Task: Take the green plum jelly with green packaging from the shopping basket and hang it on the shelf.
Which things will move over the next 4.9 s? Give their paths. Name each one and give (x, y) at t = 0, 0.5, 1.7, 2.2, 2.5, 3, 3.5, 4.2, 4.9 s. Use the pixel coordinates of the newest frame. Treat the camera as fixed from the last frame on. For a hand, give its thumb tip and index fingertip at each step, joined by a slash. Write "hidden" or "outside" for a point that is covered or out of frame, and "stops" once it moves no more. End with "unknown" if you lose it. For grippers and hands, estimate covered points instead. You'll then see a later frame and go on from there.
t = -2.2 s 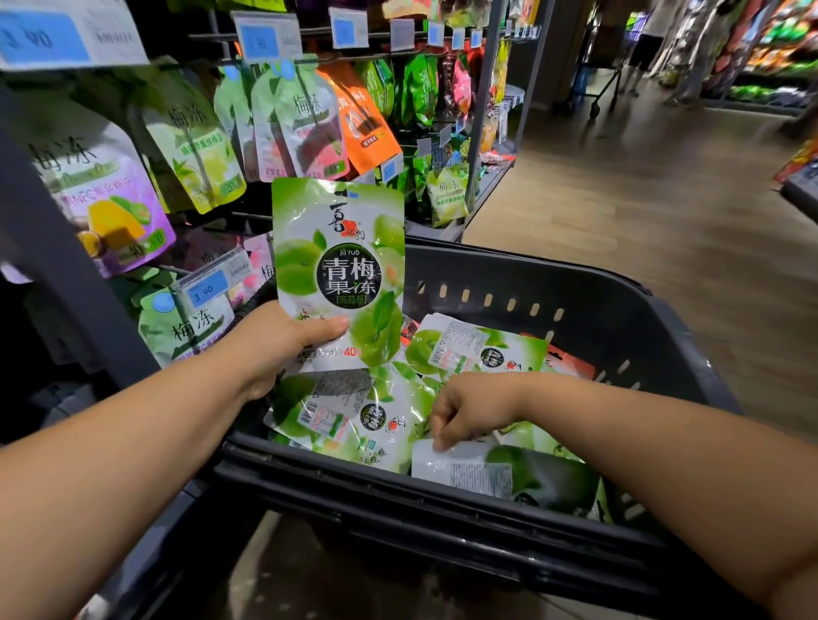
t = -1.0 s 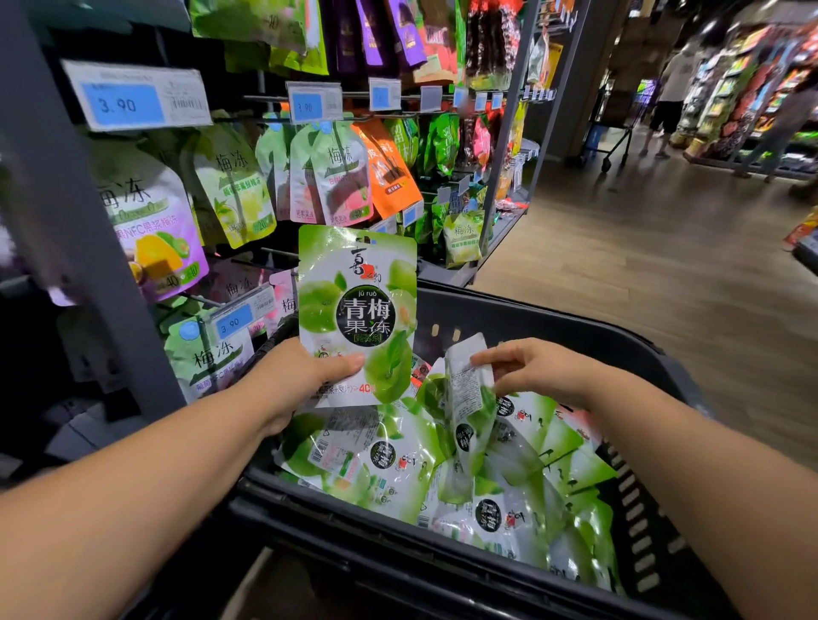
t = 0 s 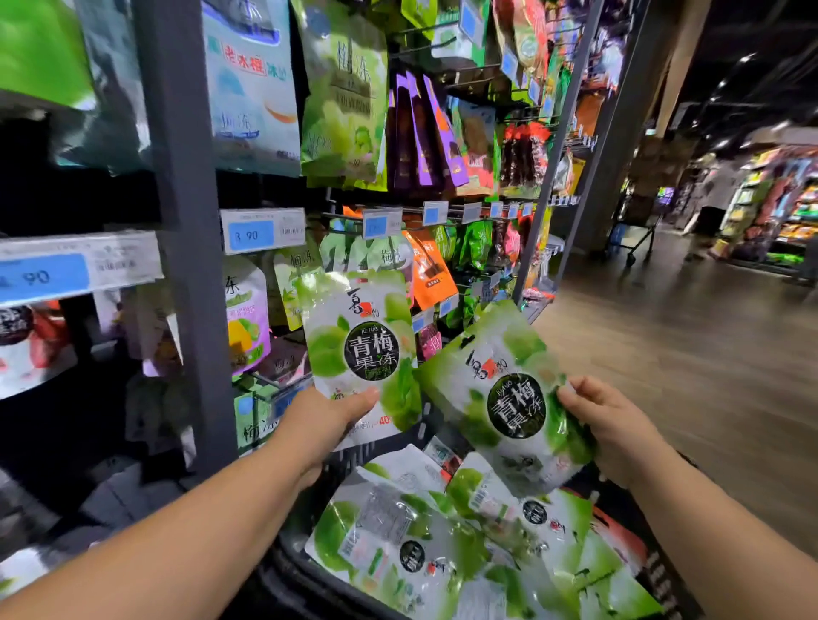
green plum jelly pouch: (362, 354) (386, 351) (90, 92) outside outside outside outside hidden hidden
green plum jelly pouch: (507, 399) (474, 340) (282, 102) (127, 2) outside outside outside outside outside
left hand: (380, 392)/(373, 379) (426, 387)/(424, 380) (166, 164)/(176, 167) outside outside outside outside outside outside
right hand: (551, 391)/(557, 396) (524, 350)/(514, 354) (291, 199)/(340, 147) (127, 96)/(243, 60) (32, 39)/(218, 27) (91, 56)/(221, 25) (17, 2)/(204, 18) outside outside

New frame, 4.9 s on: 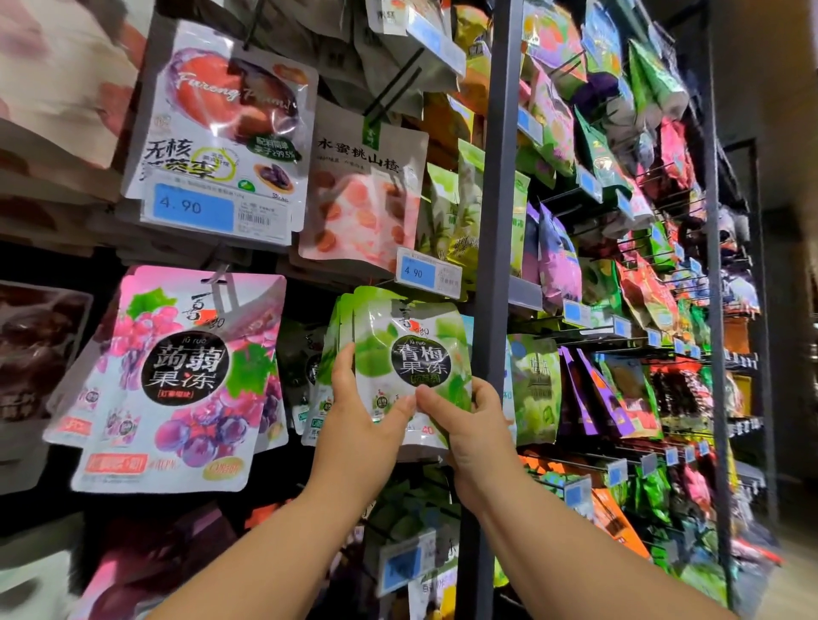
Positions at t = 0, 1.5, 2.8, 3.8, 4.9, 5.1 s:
green plum jelly pouch: (412, 371) (378, 379) hidden hidden hidden hidden
left hand: (412, 390)/(355, 335) (382, 459)/(320, 423) outside outside outside outside
right hand: (413, 399)/(438, 380) (412, 440)/(440, 449) outside outside outside outside

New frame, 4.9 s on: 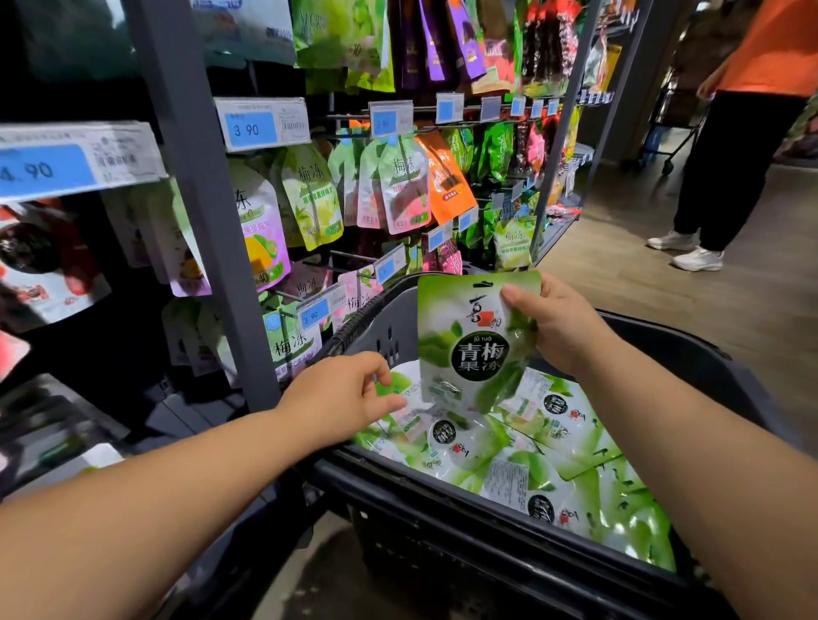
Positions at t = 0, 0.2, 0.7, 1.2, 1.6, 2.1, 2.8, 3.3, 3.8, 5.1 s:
green plum jelly pouch: (476, 343) (450, 338) (432, 333) (386, 320) (368, 312) (362, 313) (362, 314) (365, 316) (356, 311) outside
green plum jelly pouch: (543, 407) (543, 407) (543, 407) (540, 407) (536, 414) (529, 380) (515, 360) (502, 382) (485, 375) hidden
left hand: (407, 396)/(388, 384) (426, 413)/(393, 373) (450, 405)/(437, 387) (391, 373)/(374, 367) (381, 360)/(372, 361) (374, 359)/(368, 348) (377, 359)/(365, 361) (378, 361)/(369, 355) (376, 352)/(358, 362) (115, 34)/(46, 66)
right hand: (493, 290)/(493, 288) (472, 274)/(473, 264) (462, 255)/(459, 246) (564, 385)/(576, 380) (569, 399)/(572, 382) (569, 366)/(552, 354) (526, 319)/(547, 325) (513, 382)/(513, 367) (495, 418)/(498, 401) (247, 43)/outside

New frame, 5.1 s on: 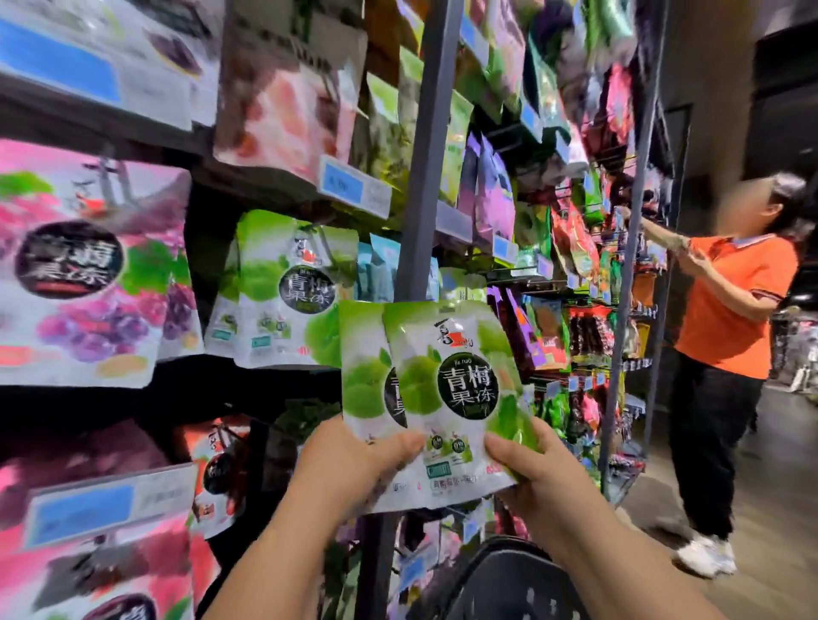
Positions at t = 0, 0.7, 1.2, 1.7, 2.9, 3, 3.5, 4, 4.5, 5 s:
green plum jelly pouch: (377, 407) (273, 392) (257, 393) (234, 414) (257, 479) (262, 452) (313, 339) (335, 291) (332, 285) (316, 291)
green plum jelly pouch: (458, 396) (342, 287) (330, 287) (316, 290) (309, 282) (309, 282) (309, 282) hidden hidden hidden
left hand: (419, 437)/(398, 456) (318, 414)/(299, 400) (294, 421)/(281, 404) (268, 435)/(249, 422) (287, 513)/(269, 496) (298, 492)/(282, 466) (339, 372)/(326, 371) (352, 307)/(265, 241) (348, 297)/(296, 235) (332, 299)/(287, 247)
right hand: (481, 452)/(479, 408) (362, 327)/(367, 315) (349, 321)/(353, 317) (332, 326)/(336, 324) (300, 436)/(288, 459) (309, 444)/(294, 456) (348, 378)/(342, 369) (372, 321)/(365, 320) (371, 315)/(361, 321) (356, 318)/(351, 327)

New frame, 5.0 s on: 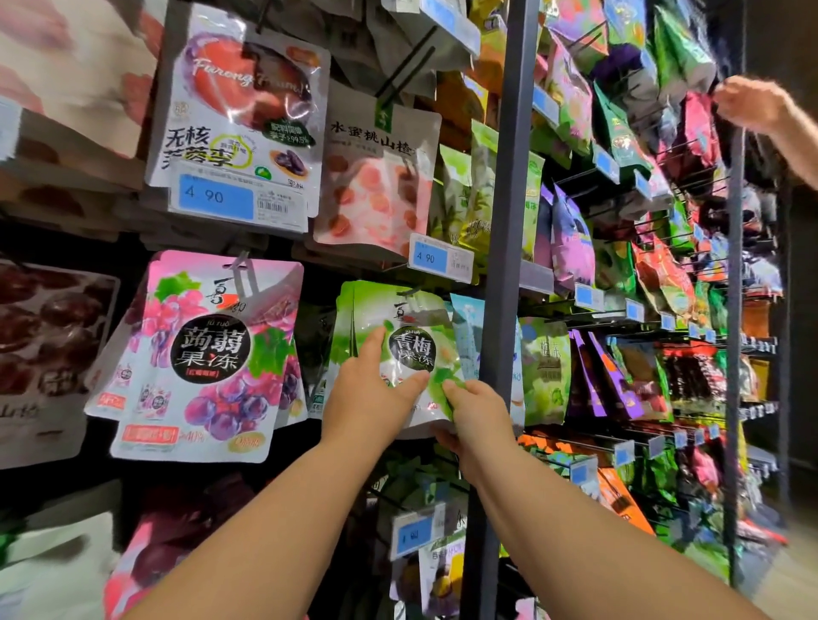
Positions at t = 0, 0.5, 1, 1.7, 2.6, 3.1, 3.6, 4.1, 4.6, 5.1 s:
left hand: (425, 368)/(380, 318) (396, 375)/(360, 330) (394, 420)/(357, 391) outside/(534, 598) outside outside outside outside outside outside
right hand: (444, 382)/(440, 393) (420, 386)/(414, 390) (428, 417)/(423, 441) (558, 567)/(561, 614) outside outside outside outside outside outside

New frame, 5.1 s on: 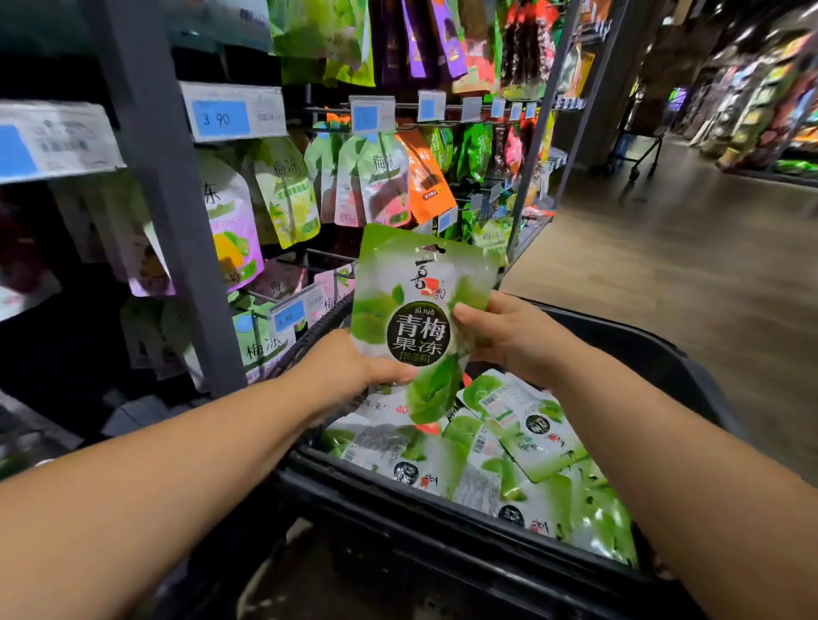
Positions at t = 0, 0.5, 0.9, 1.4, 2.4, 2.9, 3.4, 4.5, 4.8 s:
green plum jelly pouch: (419, 325) (412, 339) (406, 338) (399, 333) (395, 334) (379, 322) (285, 180) hidden hidden
green plum jelly pouch: (524, 422) (532, 424) (531, 427) (505, 395) (505, 396) (498, 369) (415, 54) hidden hidden
left hand: (410, 381)/(410, 360) (408, 386)/(396, 372) (404, 387)/(391, 367) (405, 380)/(389, 360) (400, 376)/(385, 365) (389, 361)/(377, 350) (381, 251)/(372, 247) outside unknown
right hand: (451, 310)/(442, 313) (551, 428)/(576, 418) (544, 424)/(542, 397) (522, 400)/(501, 370) (511, 358)/(508, 350) (495, 389)/(494, 378) (437, 231)/(442, 222) outside outside

